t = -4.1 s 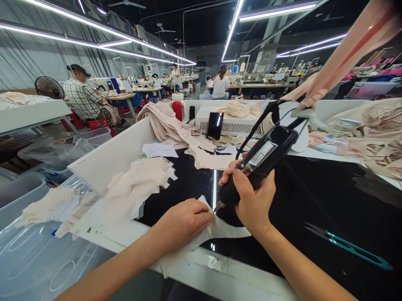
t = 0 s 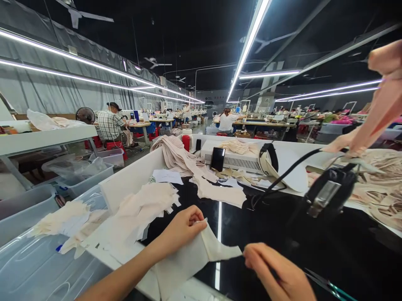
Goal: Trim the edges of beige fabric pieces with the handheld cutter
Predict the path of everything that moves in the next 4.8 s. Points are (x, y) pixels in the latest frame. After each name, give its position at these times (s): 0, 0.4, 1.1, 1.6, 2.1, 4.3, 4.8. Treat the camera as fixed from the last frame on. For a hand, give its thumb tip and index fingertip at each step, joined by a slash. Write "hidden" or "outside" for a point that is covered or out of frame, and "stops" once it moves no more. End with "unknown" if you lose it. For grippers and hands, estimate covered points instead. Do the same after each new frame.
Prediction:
beige fabric piece: (192, 255) (205, 243) (212, 211) (221, 194) stops
beige fabric piece: hidden hidden hidden hidden hidden (156, 202) (181, 282)
left hand: (205, 224)/(200, 223) (211, 206)/(202, 198) (207, 189)/(199, 199) (205, 178)/(201, 177) (206, 182)/(203, 181) (156, 185)/(154, 183) (190, 239)/(182, 237)
right hand: (245, 249)/(244, 257) (212, 223)/(202, 225) (206, 204)/(206, 203) (234, 187)/(235, 186) (231, 189)/(234, 183) unknown

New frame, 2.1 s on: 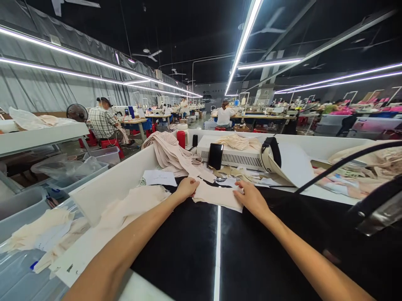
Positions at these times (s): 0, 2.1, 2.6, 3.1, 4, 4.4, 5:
beige fabric piece: hidden (147, 208) outside outside outside outside (197, 253)
left hand: (203, 182)/(199, 180) (145, 189)/(144, 185) (177, 267)/(168, 260) outside (221, 300)/outside outside (192, 229)/(193, 235)

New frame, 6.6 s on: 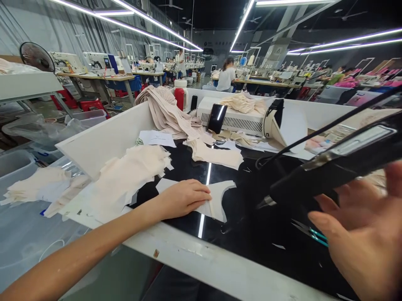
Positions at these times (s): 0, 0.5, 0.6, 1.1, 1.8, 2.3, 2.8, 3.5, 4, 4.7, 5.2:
black handheld electric cutter: (342, 163) (333, 171) (336, 181) (318, 190) (314, 189) (314, 187) (314, 187) (313, 185) (313, 184) stops
beige fabric piece: (204, 197) (197, 192) (195, 191) stops
left hand: (207, 201)/(212, 201) (222, 225)/(219, 220) (224, 229)/(220, 220) (226, 221)/(219, 222) (224, 220)/(223, 223) (220, 221)/(221, 220) (219, 226)/(220, 220) stops
right hand: (290, 198)/(355, 155) (283, 175)/(304, 158) (282, 186)/(307, 159) (272, 195)/(284, 172) (272, 191)/(289, 169) (268, 190)/(285, 169) (266, 189)/(284, 169) (267, 188)/(285, 169) stops

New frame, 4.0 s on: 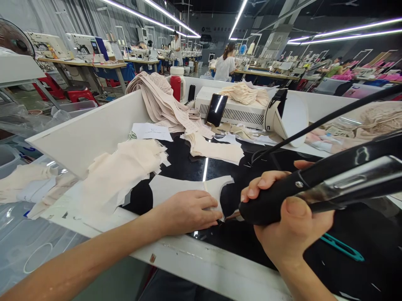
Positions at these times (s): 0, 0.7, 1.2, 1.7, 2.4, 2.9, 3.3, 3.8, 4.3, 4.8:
black handheld electric cutter: (327, 182) (327, 179) (326, 179) (322, 179) (334, 191) (360, 166) (326, 162) (329, 159) (326, 160) (330, 161)
beige fabric piece: (190, 189) (190, 189) (190, 189) (190, 189) (193, 192) (192, 205) (183, 202) stops
left hand: (218, 220)/(218, 217) (220, 222)/(220, 218) (220, 222)/(220, 218) (219, 222)/(221, 217) (214, 221)/(216, 220) (224, 224)/(224, 222) (229, 213)/(234, 209) (226, 211)/(232, 206) stops
right hand: (280, 189)/(298, 166) (278, 187)/(297, 164) (278, 187)/(296, 165) (272, 184)/(289, 163) (277, 199)/(291, 174) (308, 165)/(316, 168) (275, 164)/(292, 167) (277, 162)/(293, 166) (279, 162)/(291, 166) (280, 163)/(296, 167)

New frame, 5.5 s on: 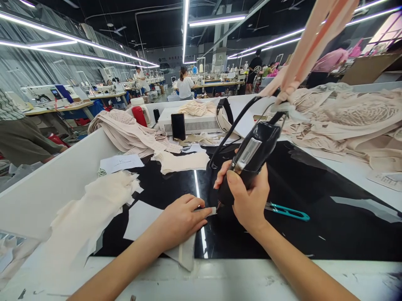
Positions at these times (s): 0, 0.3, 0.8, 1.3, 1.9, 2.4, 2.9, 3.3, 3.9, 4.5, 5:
black handheld electric cutter: (250, 157) (252, 156) (257, 160) (259, 164) (256, 158) (239, 159) (251, 158) (247, 162) (258, 163) (258, 166) (262, 176)
beige fabric piece: (165, 224) (164, 225) (170, 223) (173, 223) (172, 222) (172, 222) (173, 222) (172, 223) (172, 223) (173, 222) (177, 216)
left hand: (206, 219)/(211, 212) (206, 218)/(211, 212) (201, 218)/(205, 220) (195, 220)/(203, 221) (195, 220)/(206, 222) (198, 222)/(207, 222) (196, 222)/(206, 222) (194, 221)/(206, 223) (194, 221)/(207, 223) (180, 227)/(197, 226) (184, 219)/(197, 222)
right hand: (222, 168)/(234, 167) (222, 168)/(236, 167) (225, 172)/(238, 170) (229, 176)/(243, 170) (227, 169)/(240, 164) (213, 170)/(224, 165) (223, 169)/(235, 164) (221, 173)/(231, 166) (229, 173)/(240, 165) (227, 177)/(240, 170) (224, 190)/(240, 182)

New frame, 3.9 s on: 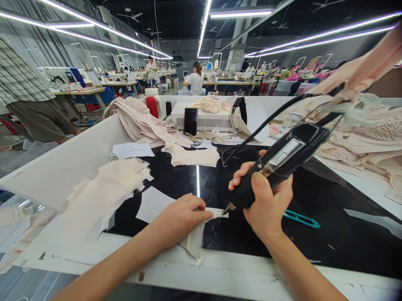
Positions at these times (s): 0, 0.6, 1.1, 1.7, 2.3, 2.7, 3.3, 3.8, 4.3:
black handheld electric cutter: (281, 163) (280, 166) (285, 176) (282, 181) (265, 159) (255, 155) (246, 148) (239, 150) (242, 152)
beige fabric piece: (178, 212) (178, 212) (183, 207) (183, 206) stops
left hand: (199, 214)/(212, 217) (185, 218)/(201, 219) (189, 210)/(202, 215) (213, 250)/(208, 218) (221, 269)/(213, 219) (222, 271)/(214, 220) (220, 267)/(214, 220) stops
right hand: (248, 170)/(258, 164) (245, 173)/(257, 168) (242, 186)/(257, 180) (238, 192)/(255, 183) (234, 168)/(251, 155) (225, 164)/(238, 160) (219, 157)/(231, 155) (215, 158)/(226, 156) (218, 161)/(228, 159)

